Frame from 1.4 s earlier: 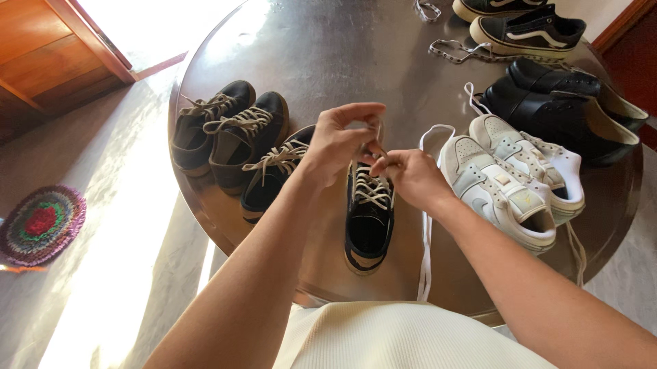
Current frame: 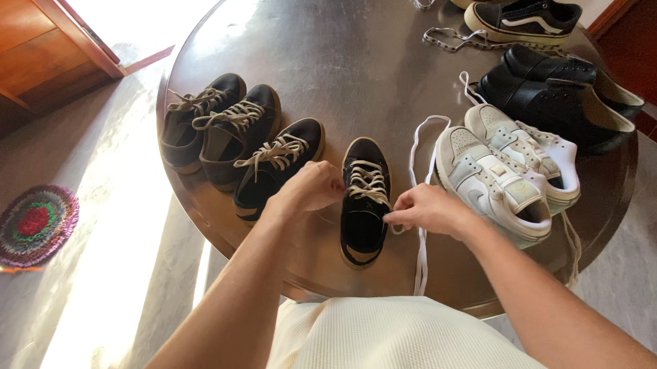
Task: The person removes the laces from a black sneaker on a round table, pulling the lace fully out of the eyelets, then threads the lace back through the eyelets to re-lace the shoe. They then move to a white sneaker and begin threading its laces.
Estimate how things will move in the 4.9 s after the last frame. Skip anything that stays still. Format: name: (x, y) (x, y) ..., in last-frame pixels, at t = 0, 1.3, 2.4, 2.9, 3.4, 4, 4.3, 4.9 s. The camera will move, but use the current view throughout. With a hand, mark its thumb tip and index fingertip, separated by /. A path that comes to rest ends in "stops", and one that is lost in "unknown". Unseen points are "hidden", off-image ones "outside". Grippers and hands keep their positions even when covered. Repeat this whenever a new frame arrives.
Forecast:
black sneaker with tan sole: (364, 205) (364, 205) (364, 205) (364, 205) (364, 205) (341, 189) (335, 187) (335, 187)
beige shoelace: (368, 187) (363, 182) (366, 185) (366, 187) (351, 167) stops
white and grey sneaker: (493, 188) (493, 188) (493, 188) (493, 188) (493, 188) (493, 188) (488, 191) (452, 200)
white shoelace: (417, 182) (417, 182) (417, 182) (417, 182) (417, 182) (417, 182) (428, 206) (427, 225)
left hand: (340, 192)/(343, 188) (370, 158)/(370, 157) (359, 170)/(360, 177) (327, 183)/(320, 178) (331, 171)/(325, 149) (334, 188)/(322, 176) (426, 215)/(407, 210) (362, 185)/(366, 196)
right hand: (389, 220)/(398, 219) (376, 176)/(370, 162) (377, 179)/(383, 189) (406, 194)/(416, 203) (403, 175)/(409, 176) (447, 177)/(453, 165) (525, 193)/(551, 187) (451, 222)/(466, 236)

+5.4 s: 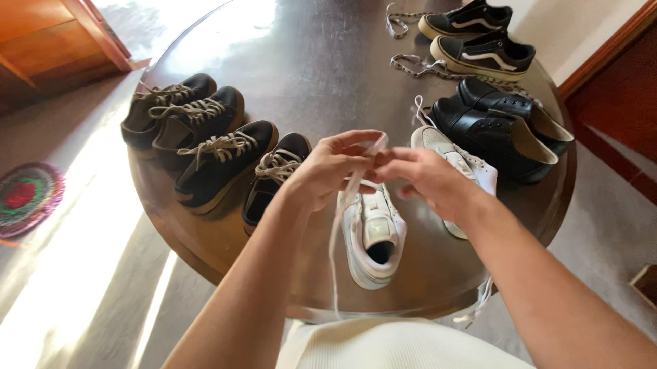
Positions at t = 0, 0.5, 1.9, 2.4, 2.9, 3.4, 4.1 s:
white shoelace: (351, 184) (372, 142) (367, 115) stops
left hand: (370, 155)/(374, 128) (363, 133)/(381, 143) (341, 176)/(332, 167) (377, 201)/(375, 188) (377, 198)/(375, 190) (373, 200)/(365, 192) (377, 205)/(371, 194)
right hand: (383, 177)/(374, 169) (390, 90)/(373, 102) (389, 164)/(382, 179) (387, 181)/(385, 187) (381, 186)/(382, 186) (377, 188)/(378, 194) (375, 189)/(382, 211)

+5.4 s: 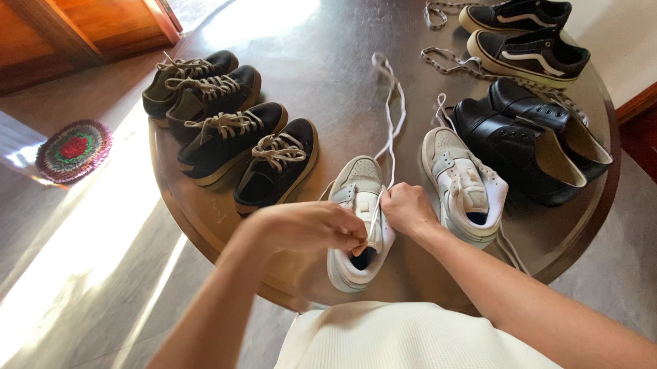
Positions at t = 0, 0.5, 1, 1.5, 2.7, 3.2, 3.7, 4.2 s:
left hand: (351, 246)/(353, 248) (341, 190)/(354, 187) (310, 201)/(309, 198) (328, 151)/(338, 161) (342, 176)/(337, 169) (347, 182)/(343, 171) (353, 191)/(343, 178) (358, 190)/(333, 174)
right hand: (383, 190)/(388, 200) (365, 202)/(366, 186) (419, 211)/(385, 217) (380, 195)/(360, 206) (364, 201)/(360, 197) (363, 196)/(356, 194) (362, 197)/(356, 193) (354, 193)/(356, 187)

